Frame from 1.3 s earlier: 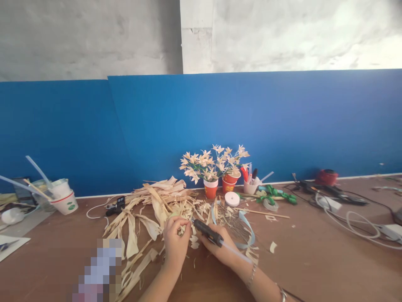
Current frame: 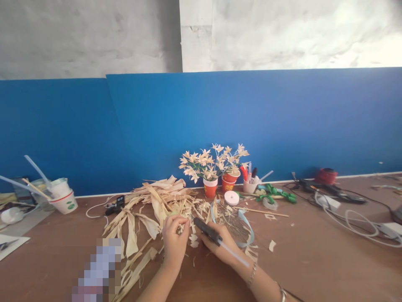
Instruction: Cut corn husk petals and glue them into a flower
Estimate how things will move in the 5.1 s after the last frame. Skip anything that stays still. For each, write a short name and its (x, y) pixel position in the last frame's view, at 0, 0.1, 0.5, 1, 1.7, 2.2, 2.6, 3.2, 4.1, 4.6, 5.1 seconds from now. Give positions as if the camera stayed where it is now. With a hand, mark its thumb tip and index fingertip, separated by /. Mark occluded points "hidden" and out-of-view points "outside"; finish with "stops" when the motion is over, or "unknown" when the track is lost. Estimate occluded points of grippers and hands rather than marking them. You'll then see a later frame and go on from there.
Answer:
black hot glue gun: (208, 231) (207, 237) (235, 210) (246, 214) (264, 220) stops
small partly made corn husk flower: (187, 221) (187, 221) (187, 221) (185, 222) (184, 222) (187, 222) (190, 222) (192, 223) (193, 223) stops
small corn husk petal: hidden hidden hidden hidden (192, 242) (197, 220) (194, 218) (193, 220) hidden hidden hidden
left hand: (186, 221)/(188, 224) (186, 222)/(189, 224) (187, 222)/(189, 225) (186, 220)/(187, 223) (185, 221)/(186, 223) (187, 222)/(189, 225) (188, 223)/(191, 226) (190, 226)/(193, 228) (193, 225)/(194, 229) (195, 225)/(195, 230) (192, 225)/(194, 224)
right hand: (202, 237)/(205, 241) (202, 241)/(206, 244) (241, 224)/(235, 213) (251, 217)/(247, 215) (201, 243)/(193, 244) (196, 222)/(199, 216) (200, 219)/(195, 216) (200, 219)/(194, 218) (202, 210)/(197, 209) (199, 216)/(198, 220) (198, 216)/(198, 221)

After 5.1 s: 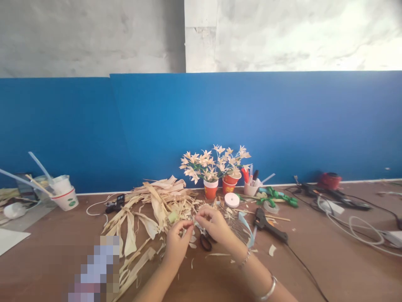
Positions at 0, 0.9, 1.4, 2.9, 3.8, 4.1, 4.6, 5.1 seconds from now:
black hot glue gun: (264, 224) (264, 224) (264, 224) (257, 204) (211, 235) stops
right hand: (197, 217)/(197, 222) (198, 217)/(202, 224) (198, 218)/(203, 224) (252, 213)/(252, 208) (206, 238)/(211, 243) stops

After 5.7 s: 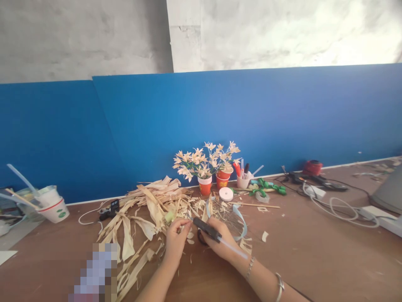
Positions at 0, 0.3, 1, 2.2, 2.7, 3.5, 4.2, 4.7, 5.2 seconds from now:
black hot glue gun: (207, 229) (208, 225) (251, 204) (255, 213) stops
small partly made corn husk flower: (191, 221) (190, 220) (189, 221) (182, 217) (183, 216) (188, 221) stops
small corn husk petal: hidden hidden hidden hidden (188, 238) (191, 218) (189, 218) (189, 217) hidden
left hand: (190, 222)/(191, 224) (189, 222)/(190, 224) (191, 221)/(190, 222) (184, 217)/(184, 219) (184, 217)/(185, 220) (189, 220)/(189, 222) stops
right hand: (205, 233)/(208, 238) (206, 230)/(210, 235) (254, 213)/(253, 204) (193, 230)/(191, 233) (191, 234)/(189, 235) (193, 216)/(191, 216) (193, 217)/(192, 218) (193, 216)/(191, 215) (191, 212)/(190, 217)

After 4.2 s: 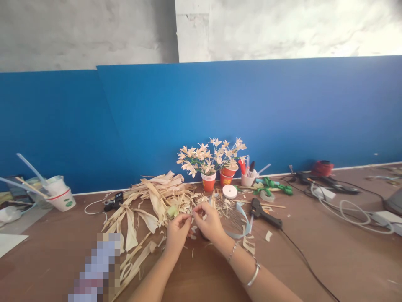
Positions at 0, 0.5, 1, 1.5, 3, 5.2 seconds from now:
black hot glue gun: (260, 211) (260, 211) (260, 211) (260, 211) (260, 211) (234, 200)
right hand: (196, 213)/(194, 213) (196, 212)/(193, 211) (194, 208)/(193, 213) (194, 208)/(193, 212) (197, 211)/(193, 206) (229, 202)/(229, 201)

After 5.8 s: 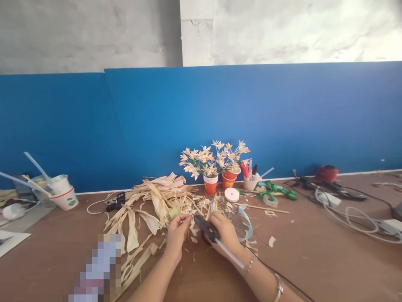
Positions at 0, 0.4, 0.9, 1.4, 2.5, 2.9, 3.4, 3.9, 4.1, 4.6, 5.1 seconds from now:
black hot glue gun: (206, 228) (206, 229) (206, 229) (206, 229) (214, 227) (257, 210) (260, 214) stops
small corn husk petal: hidden hidden hidden hidden hidden hidden hidden hidden hidden (193, 240) (195, 220)
right hand: (209, 232)/(210, 231) (209, 232)/(210, 232) (209, 231)/(211, 232) (209, 230)/(211, 232) (220, 227)/(220, 224) (265, 217)/(261, 209) (197, 237)/(194, 238) (197, 241)/(192, 239) (195, 240)/(194, 241) (196, 239)/(193, 236) (198, 221)/(196, 222)

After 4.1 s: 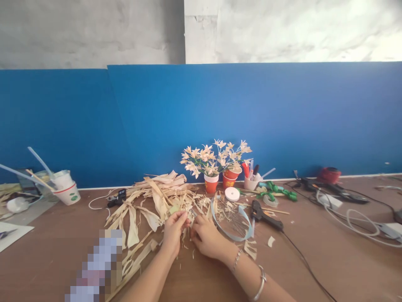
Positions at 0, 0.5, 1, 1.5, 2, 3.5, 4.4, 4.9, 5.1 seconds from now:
small partly made corn husk flower: (187, 212) (187, 212) (189, 214) (193, 216) stops
small corn husk petal: hidden (193, 237) (196, 218) (197, 216) (196, 216) hidden hidden hidden hidden
left hand: (188, 214)/(187, 214) (188, 214)/(187, 214) (190, 215)/(189, 215) (195, 217)/(193, 218) (196, 218)/(194, 219) (195, 216)/(194, 219) (197, 219)/(195, 221) stops
right hand: (195, 237)/(193, 238) (196, 237)/(193, 234) (198, 219)/(196, 220) (201, 215)/(200, 216) (201, 215)/(201, 217) (205, 211)/(202, 210) (201, 216)/(202, 217) stops

